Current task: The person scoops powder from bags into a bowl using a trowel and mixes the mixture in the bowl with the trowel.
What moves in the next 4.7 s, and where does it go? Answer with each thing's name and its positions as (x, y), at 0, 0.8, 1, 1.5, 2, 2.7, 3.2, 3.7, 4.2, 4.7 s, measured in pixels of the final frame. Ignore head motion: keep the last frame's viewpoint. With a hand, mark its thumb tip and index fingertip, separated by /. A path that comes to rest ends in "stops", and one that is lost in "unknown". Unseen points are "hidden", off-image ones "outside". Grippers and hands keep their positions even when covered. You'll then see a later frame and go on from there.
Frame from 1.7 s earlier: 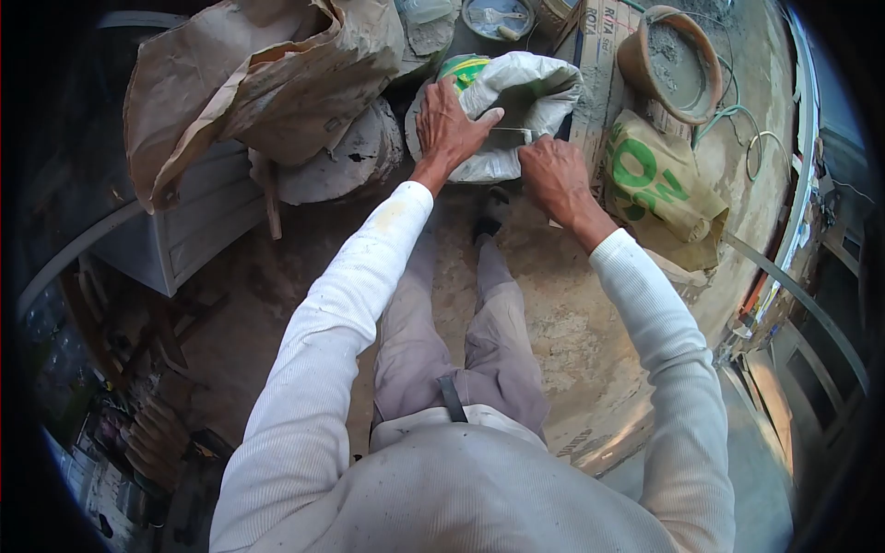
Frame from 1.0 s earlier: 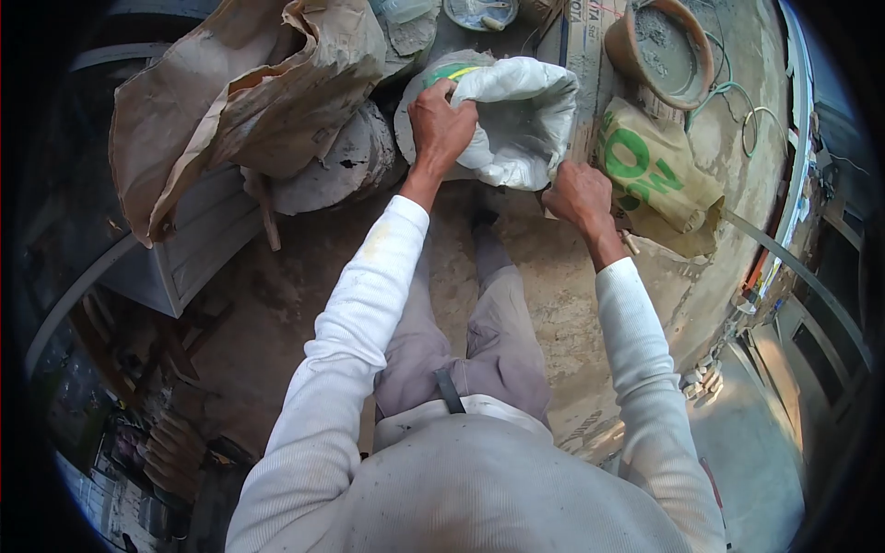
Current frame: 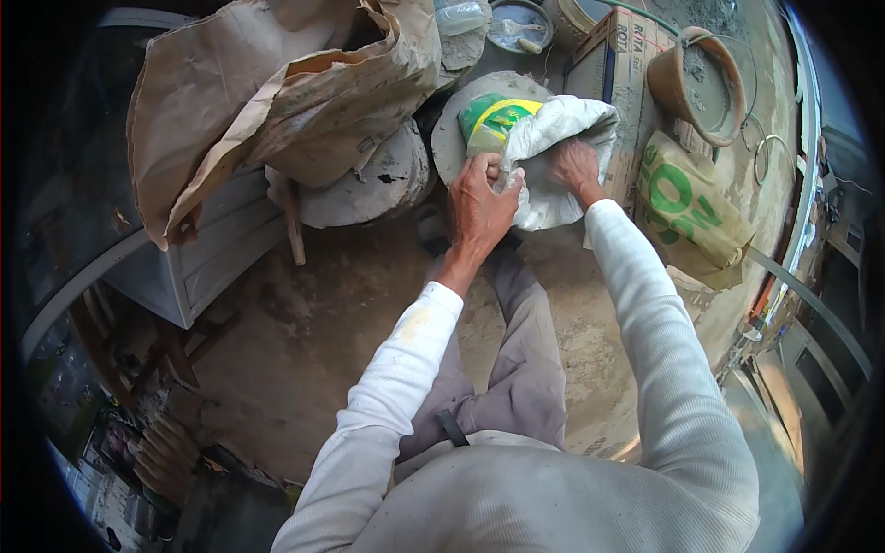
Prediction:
metal trowel: hidden hidden hidden hidden (579, 197) (684, 207) (782, 149) (751, 111) (750, 106) (774, 88)
left hand: (520, 174)/(497, 160) (515, 179)/(505, 170) (517, 183)/(508, 173) (521, 196)/(496, 168) (397, 368)/(397, 357) (366, 328)/(370, 320) (468, 385)/(465, 377) (476, 413)/(472, 404) (467, 398)/(465, 392) (473, 404)/(472, 397)
right hand: (551, 159)/(556, 156) (529, 164)/(536, 153) (516, 166)/(523, 146) (521, 169)/(528, 156) (600, 214)/(602, 223) (709, 233)/(710, 259) (790, 173)/(789, 197) (766, 128)/(765, 148) (764, 118)/(766, 138) (789, 117)/(787, 113)

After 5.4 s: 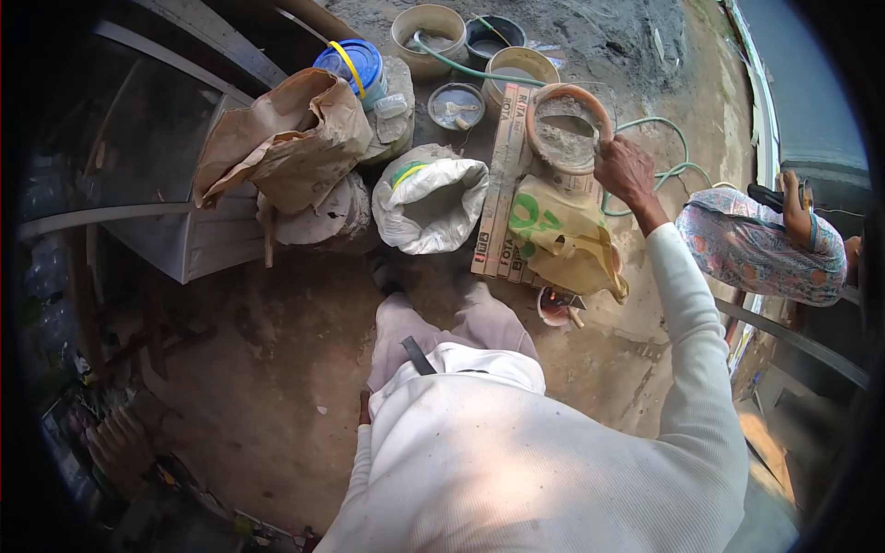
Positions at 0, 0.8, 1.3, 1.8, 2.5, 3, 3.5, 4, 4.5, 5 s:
metal trowel: (578, 129) hidden hidden (430, 217) (508, 196) (591, 143) (596, 138) (582, 124) (522, 155) hidden
left hand: (372, 384)/(374, 381) (326, 419)/(331, 417) (330, 410)/(332, 408) (335, 398)/(338, 398) (343, 349)/(347, 346) (377, 377)/(379, 375) (393, 387)/(395, 385) (394, 385)/(396, 383) (376, 379)/(379, 378) (313, 380)/(320, 381)
right hand: (601, 160)/(605, 158) (428, 214)/(439, 208) (409, 209)/(415, 194) (439, 215)/(450, 220) (536, 208)/(545, 224) (613, 152)/(620, 168) (621, 142)/(626, 143) (603, 145)/(602, 141) (554, 180)/(561, 181) (444, 210)/(448, 210)

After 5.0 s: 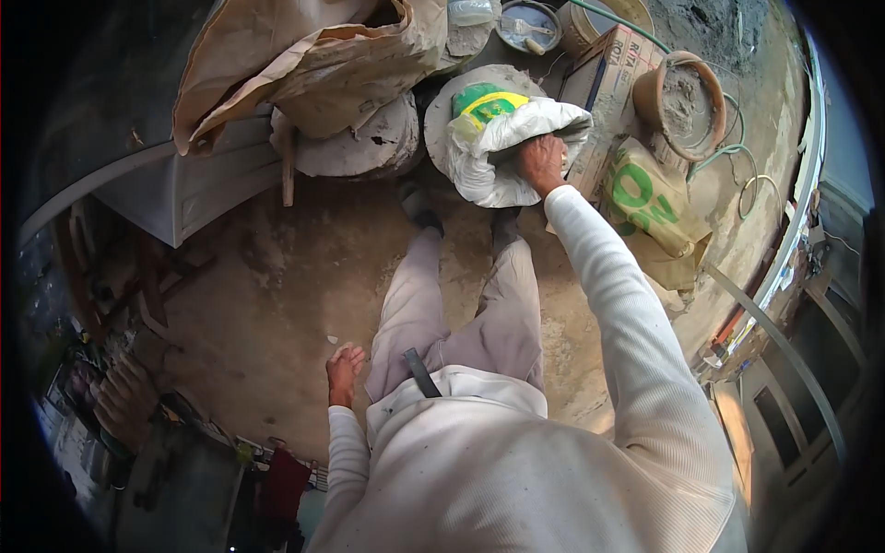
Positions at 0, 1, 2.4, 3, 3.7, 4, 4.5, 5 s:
metal trowel: hidden hidden (647, 169) (732, 118) (717, 114) (722, 115) (730, 129) (718, 137)
left hand: (347, 345)/(352, 343) (363, 364)/(367, 362) (389, 318)/(389, 313) (436, 318)/(435, 314) (449, 336)/(445, 333) (446, 342)/(442, 340) (441, 333)/(437, 328) (439, 347)/(438, 342)
right hand: (530, 156)/(533, 155) (514, 161)/(515, 143) (674, 192)/(679, 210) (749, 147)/(748, 145) (729, 140)/(726, 141) (736, 143)/(735, 143) (740, 157)/(739, 154) (732, 163)/(732, 161)

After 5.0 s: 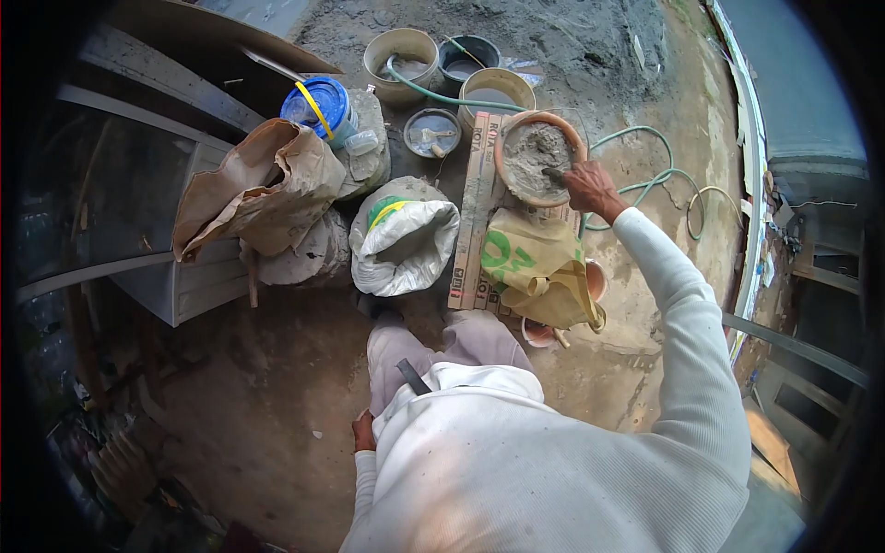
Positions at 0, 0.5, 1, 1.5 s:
metal trowel: (557, 176) (533, 173) (543, 142) (558, 157)
left hand: (369, 410)/(371, 408) (363, 388)/(369, 386) (374, 414)/(375, 412) (374, 405)/(374, 400)
right hand: (579, 192)/(579, 189) (550, 185)/(550, 184) (568, 154)/(566, 154) (587, 166)/(583, 164)

